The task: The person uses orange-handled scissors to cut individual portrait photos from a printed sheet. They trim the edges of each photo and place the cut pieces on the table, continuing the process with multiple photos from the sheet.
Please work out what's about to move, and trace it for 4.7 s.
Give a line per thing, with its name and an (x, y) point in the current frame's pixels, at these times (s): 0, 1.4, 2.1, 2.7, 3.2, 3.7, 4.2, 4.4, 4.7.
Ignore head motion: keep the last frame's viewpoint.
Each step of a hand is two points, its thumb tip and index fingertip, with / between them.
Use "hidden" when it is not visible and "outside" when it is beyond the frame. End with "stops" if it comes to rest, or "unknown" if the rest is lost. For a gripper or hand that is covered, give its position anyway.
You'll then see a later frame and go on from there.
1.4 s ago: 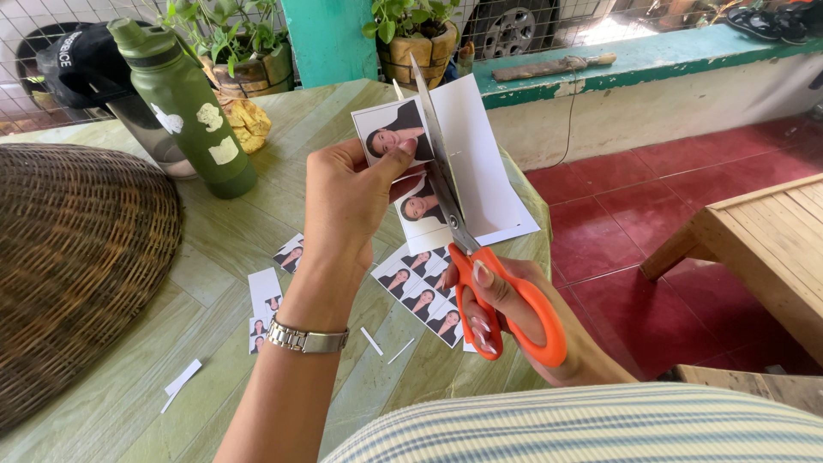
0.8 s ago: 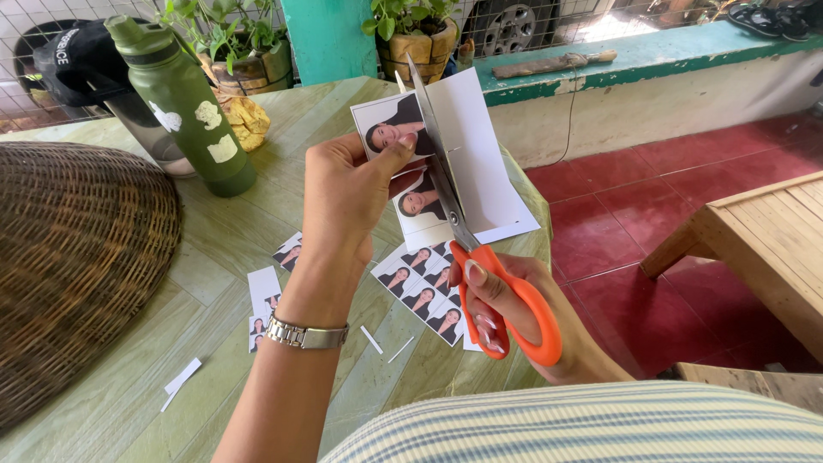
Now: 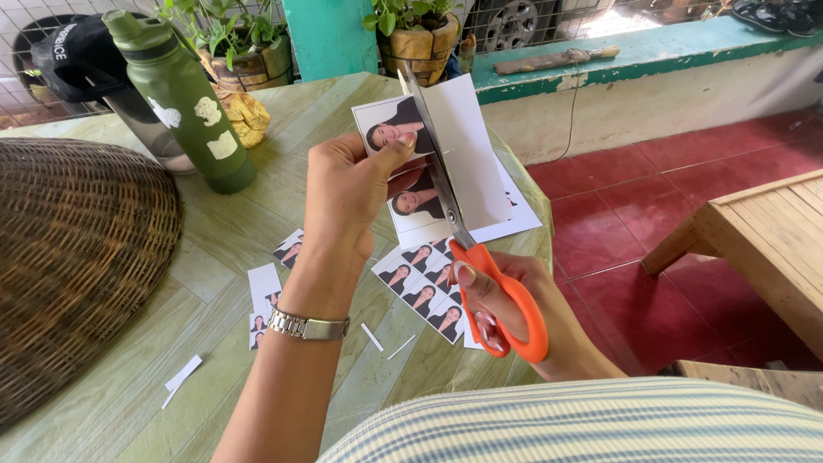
orange-handled scissors: (460, 233) (473, 220) (481, 218) (480, 218) (480, 218) (479, 219) (462, 233) (457, 243) (474, 231)
single portrait photo: (392, 129) (416, 110) (418, 102) (416, 102) (417, 101) (418, 100) (370, 129) (363, 127) (380, 131)
blank white paper offcut: (471, 152) (302, 280) stops
left hand: (407, 139)/(413, 137) (417, 128)/(426, 145) (418, 121)/(433, 125) (417, 120)/(433, 129) (418, 120)/(433, 126) (419, 117)/(435, 124) (368, 119)/(368, 145) (362, 140)/(333, 135) (371, 141)/(380, 147)
right hand: (457, 263)/(459, 296) (497, 238)/(452, 273) (517, 244)/(456, 268) (515, 243)/(456, 270) (508, 241)/(462, 276) (497, 247)/(460, 277) (476, 260)/(454, 289) (470, 272)/(449, 293) (482, 257)/(462, 287)

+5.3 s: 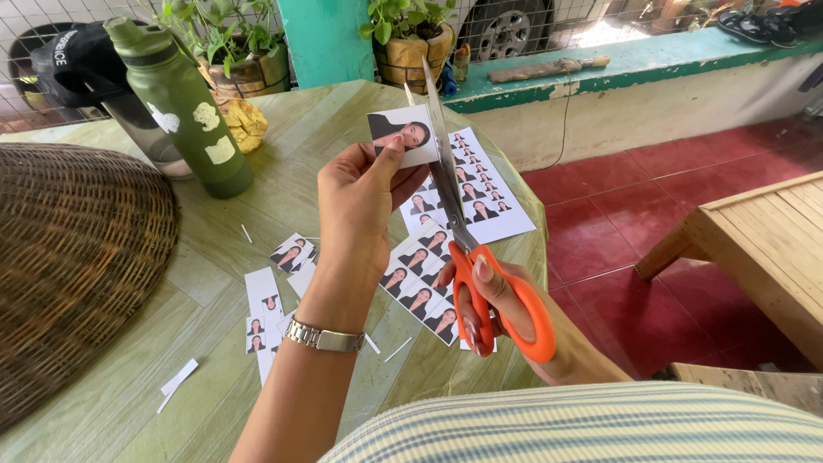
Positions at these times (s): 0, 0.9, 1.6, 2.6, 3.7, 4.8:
orange-handled scissors: (463, 237) (464, 234) (465, 235) (465, 235) (477, 256) (476, 255)
single portrait photo: (403, 136) (409, 131) (407, 130) (411, 132) (310, 239) (283, 253)
single portrait photo: hidden hidden hidden hidden (311, 324) (332, 319)
blank white paper offcut: (302, 280) (302, 280) (302, 280) (302, 280) (302, 280) (340, 275)
left hand: (394, 140)/(406, 149) (399, 134)/(412, 146) (396, 134)/(409, 144) (400, 136)/(412, 143) (315, 235)/(309, 242) (342, 300)/(324, 302)
right hand: (489, 254)/(447, 287) (493, 249)/(447, 285) (493, 255)/(449, 285) (481, 253)/(451, 289) (479, 283)/(483, 317) (472, 280)/(477, 303)

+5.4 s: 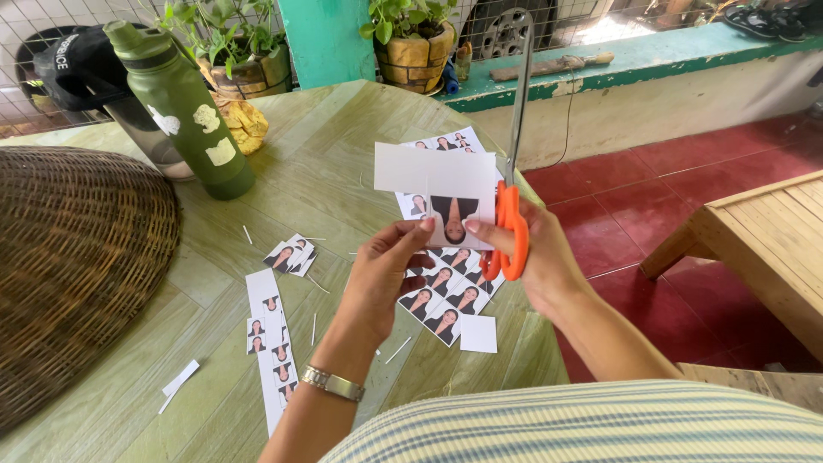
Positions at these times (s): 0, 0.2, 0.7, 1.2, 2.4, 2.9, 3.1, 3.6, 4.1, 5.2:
orange-handled scissors: (509, 174) (503, 169) (492, 267) (487, 261) (480, 259) (480, 257) (480, 256) (481, 255) (453, 283) (458, 276)
single portrait photo: (454, 219) (448, 229) (393, 166) (433, 179) (427, 172) (427, 169) (427, 168) (427, 167) (355, 146) (343, 131)
blank white paper offcut: (431, 171) (415, 179) (357, 130) (396, 138) (389, 126) (386, 121) (385, 120) (388, 121) (372, 85) (367, 57)
left hand: (428, 221)/(434, 235) (442, 222)/(447, 233) (404, 172)/(408, 175) (442, 176)/(448, 188) (438, 171)/(444, 181) (438, 167)/(446, 179) (438, 166)/(446, 178) (439, 165)/(446, 173) (359, 151)/(348, 140) (349, 131)/(342, 137)
right hand: (468, 225)/(470, 214) (468, 228)/(469, 208) (504, 291)/(472, 304) (510, 286)/(471, 296) (508, 286)/(464, 297) (501, 281)/(469, 304) (498, 280)/(471, 306) (480, 288)/(471, 308) (457, 320)/(461, 333) (481, 300)/(456, 326)

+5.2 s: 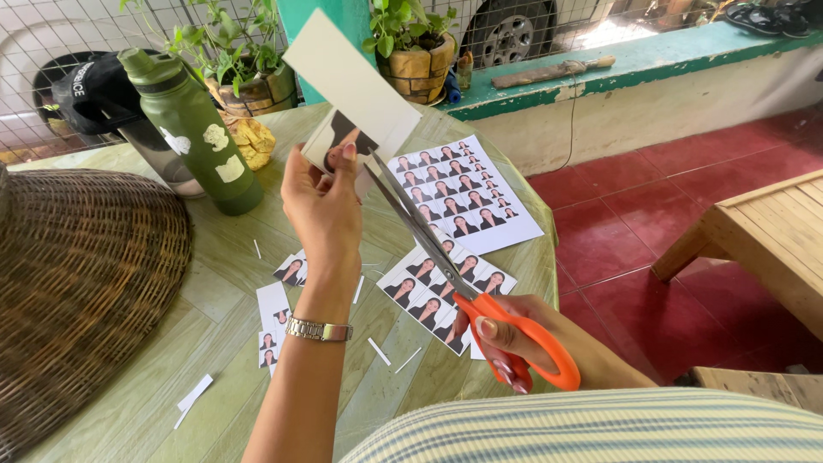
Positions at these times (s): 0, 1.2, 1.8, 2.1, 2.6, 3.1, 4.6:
orange-handled scissors: (462, 286) (491, 259) stops
single portrait photo: (342, 147) (416, 174) stops
blank white paper offcut: (351, 82) (456, 132) (469, 126) (466, 125) (467, 123) (467, 121) (464, 130)
left hand: (348, 145)/(341, 151) (419, 171)/(431, 167) (424, 168)/(435, 170) (423, 167)/(434, 170) (424, 169)/(433, 176) (424, 168)/(434, 173) (425, 169)/(438, 168)
right hand: (484, 310)/(462, 336) (517, 274)/(478, 309) (526, 271)/(475, 304) (525, 274)/(476, 303) (526, 274)/(475, 303) (527, 277)/(476, 303) (502, 287)/(491, 317)

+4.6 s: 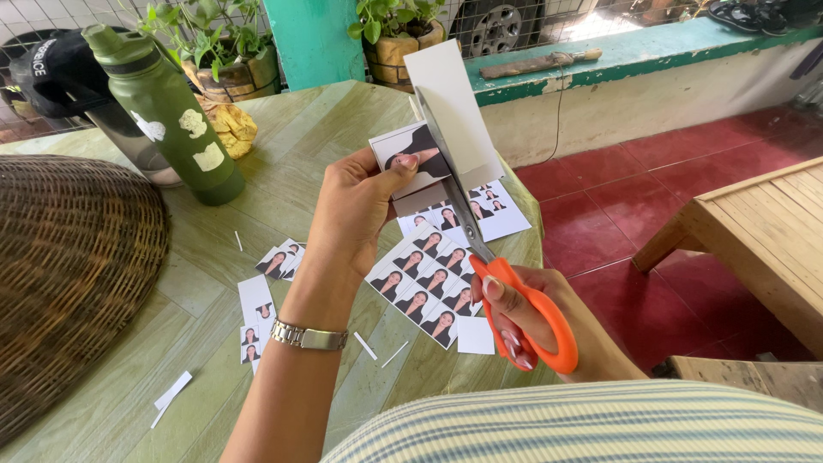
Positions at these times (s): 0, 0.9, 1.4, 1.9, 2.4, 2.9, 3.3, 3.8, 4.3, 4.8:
orange-handled scissors: (478, 247) (435, 279) (442, 251) (449, 244) (450, 241) (451, 242) (452, 242) (450, 243) (451, 251) (461, 244)
single portrait photo: (410, 158) (337, 186) (376, 166) (386, 157) (388, 152) (389, 152) (392, 152) (390, 155) (347, 130) (391, 142)
blank white paper offcut: (454, 113) hidden hidden (310, 302) stops
left hand: (413, 154)/(426, 154) (345, 194)/(339, 192) (379, 174)/(389, 179) (388, 160)/(398, 168) (391, 157)/(400, 169) (393, 158)/(403, 166) (395, 158)/(405, 165) (393, 157)/(401, 165) (365, 150)/(379, 163) (389, 152)/(410, 154)
right hand: (490, 275)/(478, 305) (462, 279)/(427, 322) (462, 262)/(434, 295) (466, 260)/(438, 290) (468, 257)/(443, 295) (469, 258)/(446, 293) (462, 261)/(446, 295) (455, 268)/(448, 300) (462, 275)/(441, 293) (490, 259)/(447, 303)

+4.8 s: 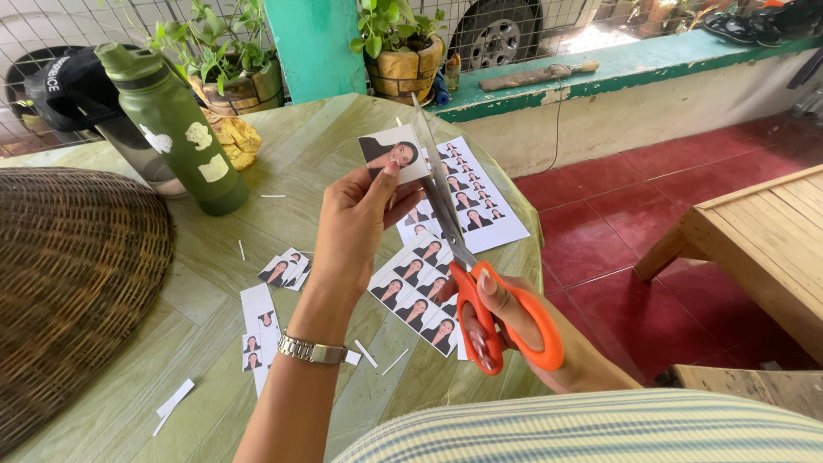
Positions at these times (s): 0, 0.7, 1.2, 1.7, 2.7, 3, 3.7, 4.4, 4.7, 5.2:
orange-handled scissors: (462, 253) (466, 247) (467, 247) (466, 248) (512, 246) (507, 253) (525, 260) (472, 309) (482, 277) (484, 257)
single portrait photo: (393, 154) (402, 152) (402, 150) (403, 149) (284, 246) (277, 266) stops
sheet of nine portrait photos: (431, 289) (431, 289) (431, 289) (431, 289) (431, 289) (431, 289) (437, 280) (318, 126) (423, 113) (437, 94)
left hand: (391, 164)/(411, 166) (399, 162)/(418, 162) (400, 160)/(422, 158) (399, 157)/(420, 155) (301, 251)/(296, 270) (266, 286)/(213, 291) (413, 286)/(385, 253) (342, 177)/(341, 175) (396, 167)/(402, 181) (414, 152)/(423, 165)
right hand: (490, 268)/(449, 311) (491, 261)/(452, 298) (484, 264)/(463, 306) (474, 271)/(471, 311) (510, 262)/(500, 295) (505, 270)/(501, 304) (516, 281)/(534, 316) (487, 335)/(467, 345) (492, 303)/(470, 317) (502, 281)/(469, 299)

